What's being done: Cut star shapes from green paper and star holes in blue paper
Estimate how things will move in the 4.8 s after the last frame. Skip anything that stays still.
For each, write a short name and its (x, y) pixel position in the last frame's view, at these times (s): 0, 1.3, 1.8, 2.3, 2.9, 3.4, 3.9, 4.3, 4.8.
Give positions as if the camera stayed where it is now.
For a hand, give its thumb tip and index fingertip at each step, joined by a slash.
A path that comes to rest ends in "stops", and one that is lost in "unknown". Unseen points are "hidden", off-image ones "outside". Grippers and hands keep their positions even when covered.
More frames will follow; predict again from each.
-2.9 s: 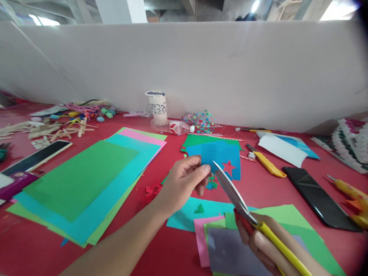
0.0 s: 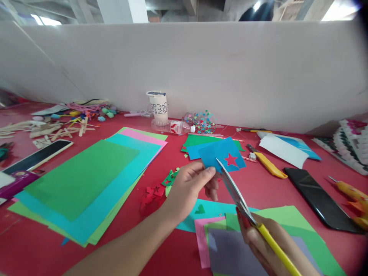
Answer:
blue paper with star holes: (223, 156) (224, 164) (223, 167) (227, 164) (223, 170) (220, 172) (219, 173) (223, 170) (221, 170)
left hand: (216, 169)/(218, 181) (209, 165)/(204, 175) (207, 169)/(203, 175) (216, 166)/(220, 170) (211, 166)/(211, 174) (208, 169)/(207, 176) (208, 169)/(206, 176) (211, 164)/(210, 174) (210, 166)/(207, 175)
right hand: (243, 226)/(244, 242) (243, 233)/(233, 220) (243, 228)/(250, 247) (245, 231)/(245, 246) (248, 232)/(249, 247) (251, 233)/(251, 250) (251, 233)/(254, 250) (246, 229)/(254, 246) (247, 230)/(248, 247)

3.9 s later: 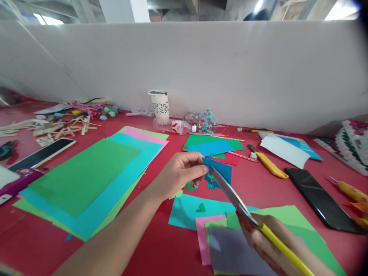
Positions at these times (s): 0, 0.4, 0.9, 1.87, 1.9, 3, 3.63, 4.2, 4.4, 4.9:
blue paper with star holes: (221, 172) (224, 169) (222, 169) (224, 169) (224, 169) (225, 170) (228, 164) stops
right hand: (252, 231)/(255, 248) (247, 227)/(255, 244) (248, 228)/(249, 245) (250, 230)/(245, 243) (250, 230)/(244, 243) (248, 225)/(251, 244) (249, 227)/(250, 245) (247, 225)/(250, 244) (246, 224)/(248, 241) (242, 225)/(248, 243)

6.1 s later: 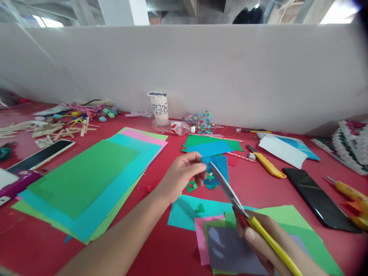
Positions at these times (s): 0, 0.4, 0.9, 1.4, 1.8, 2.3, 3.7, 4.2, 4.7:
blue paper with star holes: (217, 169) (217, 176) (229, 173) (230, 174) (222, 170) (219, 169) (212, 172) (211, 172) (215, 169)
left hand: (207, 165)/(204, 169) (207, 172)/(205, 175) (217, 170)/(217, 176) (221, 169)/(217, 175) (212, 165)/(210, 166) (212, 164)/(208, 166) (209, 168)/(207, 171) (209, 169)/(205, 173) (214, 168)/(212, 173)
right hand: (243, 227)/(240, 239) (242, 225)/(253, 244) (237, 222)/(245, 243) (236, 222)/(245, 241) (235, 222)/(243, 241) (235, 223)/(243, 242) (245, 230)/(249, 244) (243, 223)/(246, 242) (243, 221)/(245, 240)

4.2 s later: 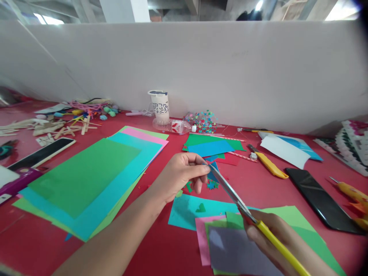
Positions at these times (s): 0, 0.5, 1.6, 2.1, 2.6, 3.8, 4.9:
blue paper with star holes: (213, 172) (217, 168) (214, 171) (214, 171) (214, 170) (223, 173) (221, 173)

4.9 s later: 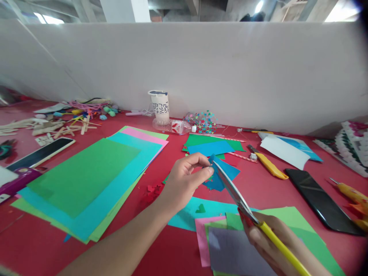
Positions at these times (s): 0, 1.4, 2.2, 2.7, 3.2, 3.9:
yellow-handled scissors: (249, 214) (274, 195) (266, 193) (257, 188) (257, 195) (257, 209)
blue paper with star holes: (221, 174) (239, 196) (231, 191) (226, 190) (234, 192) (208, 161)
small blue paper star: (211, 161) (213, 183) hidden hidden hidden hidden
left hand: (214, 169)/(211, 173) (211, 179)/(213, 183) (234, 200)/(228, 198) (226, 200)/(223, 201) (246, 207)/(243, 219) (215, 170)/(204, 185)
right hand: (250, 226)/(250, 242) (252, 196)/(274, 229) (239, 194)/(236, 188) (236, 190)/(233, 181) unknown

